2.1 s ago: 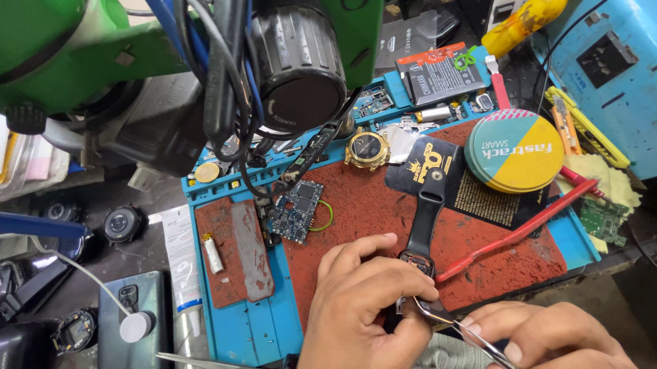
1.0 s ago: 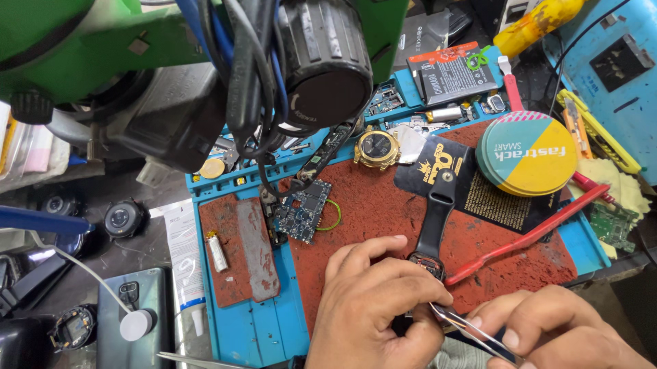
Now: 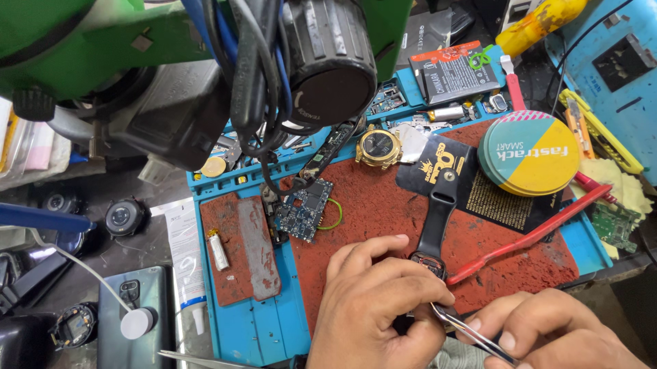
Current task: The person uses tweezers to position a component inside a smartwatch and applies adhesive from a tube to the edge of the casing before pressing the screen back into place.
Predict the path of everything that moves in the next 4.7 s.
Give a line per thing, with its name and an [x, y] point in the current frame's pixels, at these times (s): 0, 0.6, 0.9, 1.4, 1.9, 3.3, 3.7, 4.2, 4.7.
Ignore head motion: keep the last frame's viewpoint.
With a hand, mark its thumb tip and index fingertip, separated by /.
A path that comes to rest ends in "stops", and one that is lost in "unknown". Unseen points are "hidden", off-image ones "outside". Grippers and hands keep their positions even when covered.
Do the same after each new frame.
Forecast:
metal tweezers: [475, 335] [549, 292] [530, 309] [572, 262] [575, 259] [635, 289] [579, 291] [531, 303] [520, 310]
black smartwatch screen: [443, 314] [446, 307] [454, 300] [445, 245] [446, 243] [433, 235] stops
left hand: [428, 320]/[443, 300] [424, 319]/[438, 297] [429, 323]/[446, 292] [430, 307]/[397, 213] [428, 295]/[398, 215] [384, 272]/[374, 229] [380, 270]/[378, 235] [367, 279]/[381, 244] [358, 300]/[383, 247]
right hand: outside [539, 340]/[569, 326] [474, 322]/[490, 283] [474, 241]/[474, 221] [471, 232]/[473, 216] [647, 290]/[597, 259] [605, 308]/[589, 308] [520, 304]/[552, 304] [508, 313]/[535, 305]

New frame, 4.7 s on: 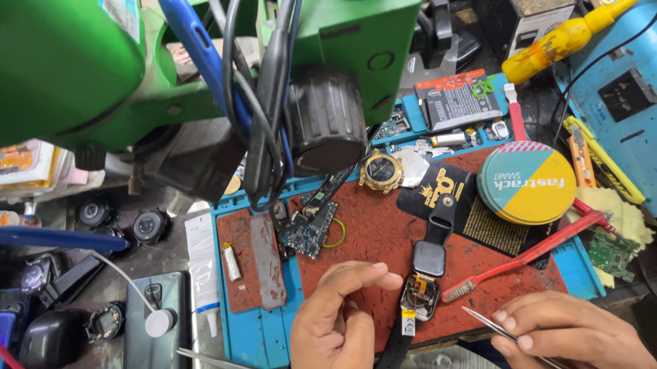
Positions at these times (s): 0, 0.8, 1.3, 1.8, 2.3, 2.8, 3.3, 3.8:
metal tweezers: [508, 335] [473, 328] [487, 330] [489, 325] [473, 315] [473, 311] [475, 305] [476, 310]
small silver battery with yellow tape: [409, 323] [415, 320] [431, 311] [434, 316] [418, 312] stops
left hand: [355, 317]/[378, 270] [360, 315]/[380, 273] [361, 317]/[382, 276] [360, 315]/[383, 277] [363, 310]/[386, 277] [373, 309]/[395, 280] [397, 311]/[393, 257] [394, 309]/[390, 256]
right hand: [498, 337]/[522, 332] [413, 327]/[423, 329] [439, 323]/[445, 312] [443, 320]/[451, 321] [440, 329]/[436, 320] [430, 330]/[423, 313] [422, 321]/[436, 311] [424, 323]/[436, 318]

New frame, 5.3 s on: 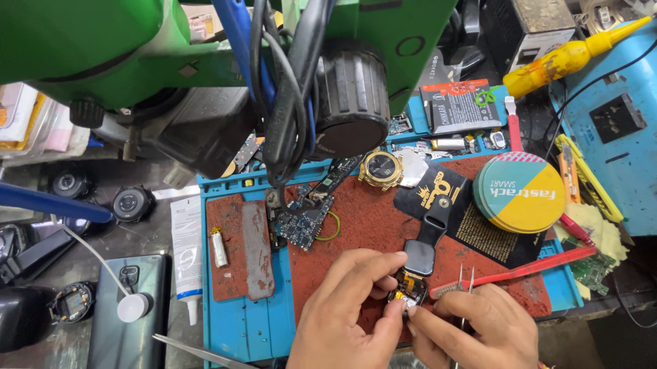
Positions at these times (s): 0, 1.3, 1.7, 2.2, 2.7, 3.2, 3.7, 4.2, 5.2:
metal tweezers: [462, 318] [499, 328] [501, 324] [502, 322] [511, 314] [560, 293] [526, 301] [529, 307] [527, 307]
smartwatch body with black strap: [409, 291] [414, 291] [417, 288] [411, 293] [412, 298] [412, 303] [412, 306] [405, 299] [405, 301]
black smartwatch screen: [418, 257] [418, 257] [418, 257] [424, 275] [430, 286] [437, 291] [442, 292] [441, 286] [443, 283]
left hand: [395, 306]/[401, 261] [387, 289]/[380, 246] [450, 283]/[394, 210] [436, 290]/[396, 224] [441, 300]/[411, 241] [450, 307]/[419, 248] [452, 300]/[424, 248] [423, 298]/[402, 235] [428, 307]/[398, 225]
right hand: [421, 321]/[417, 312] [508, 350]/[528, 333] [511, 351]/[530, 334] [505, 343]/[534, 325] [526, 332]/[544, 318] [653, 339]/[587, 299] [467, 299]/[514, 270] [469, 296]/[515, 272] [468, 288]/[504, 268]

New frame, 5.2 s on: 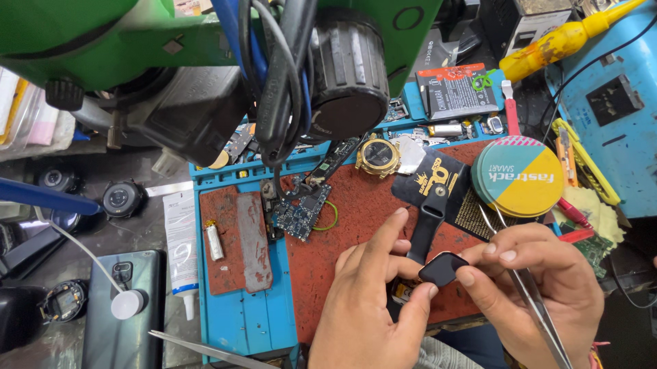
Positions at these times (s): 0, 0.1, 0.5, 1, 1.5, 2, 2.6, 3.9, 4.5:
metal tweezers: [529, 291] [529, 291] [535, 288] [535, 289] [534, 288] [530, 289] [530, 288] [552, 288] [536, 284]
left hand: [429, 294]/[397, 212] [428, 292]/[395, 212] [427, 291]/[394, 212] [427, 292]/[394, 214] [427, 293]/[395, 215] [427, 292]/[395, 215] [428, 292]/[397, 216] [424, 289]/[394, 216] [427, 295]/[413, 231]
right hand: [468, 274]/[506, 253] [470, 273]/[504, 253] [478, 266]/[507, 254] [477, 263]/[508, 248] [476, 263]/[508, 250] [472, 271]/[501, 250] [473, 267]/[502, 249] [630, 317]/[579, 275] [580, 309]/[547, 263]

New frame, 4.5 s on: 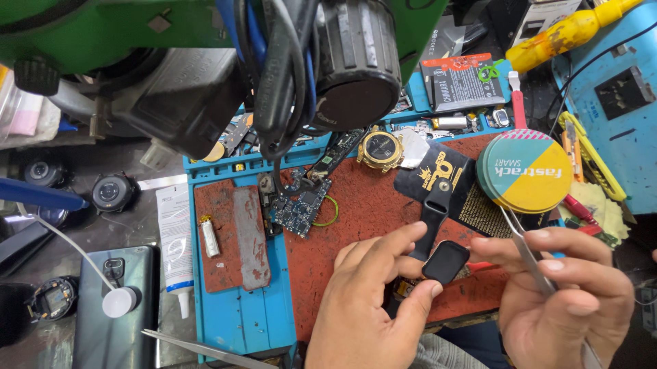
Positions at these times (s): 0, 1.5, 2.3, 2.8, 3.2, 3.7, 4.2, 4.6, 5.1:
metal tweezers: [543, 282] [529, 279] [526, 277] [524, 278] [525, 279] [498, 289] [502, 288] stops
left hand: [429, 292]/[416, 226] [428, 286]/[406, 219] [427, 285]/[407, 217] [429, 287]/[413, 220] [431, 288]/[410, 219] [429, 291]/[411, 222] [430, 294]/[415, 220] [420, 286]/[405, 217] [427, 291]/[407, 212]
right hand: [589, 309]/[554, 261] [567, 307]/[538, 271] [543, 294]/[522, 273] [538, 293]/[521, 275] [526, 285]/[515, 270] [461, 273]/[475, 246] [465, 272]/[484, 245] [467, 271]/[489, 246] [466, 270]/[484, 243]

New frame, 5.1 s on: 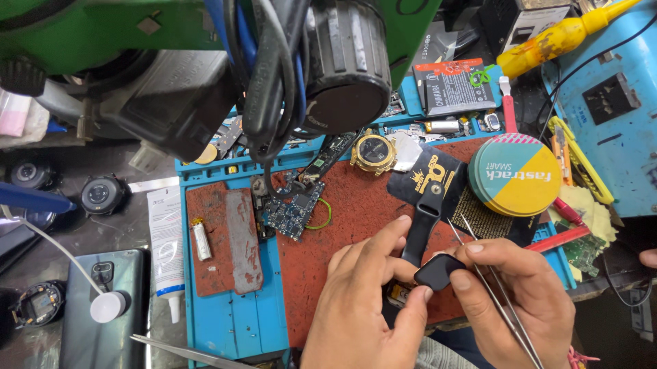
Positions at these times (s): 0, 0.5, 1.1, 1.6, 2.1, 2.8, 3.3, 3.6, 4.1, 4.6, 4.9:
left hand: [421, 298]/[401, 219] [418, 296]/[395, 222] [428, 301]/[400, 219] [422, 292]/[397, 223] [428, 298]/[401, 217] [425, 297]/[400, 217] [429, 295]/[382, 206] [431, 302]/[360, 195] [387, 284]/[328, 193] [401, 301]/[374, 192] [404, 301]/[382, 193]
right hand: [460, 276]/[478, 250] [462, 277]/[476, 243] [461, 275]/[474, 240] [454, 280]/[464, 249] [459, 277]/[470, 244] [461, 276]/[470, 245] [467, 276]/[476, 247] [462, 279]/[471, 247] [458, 278]/[461, 257] stops

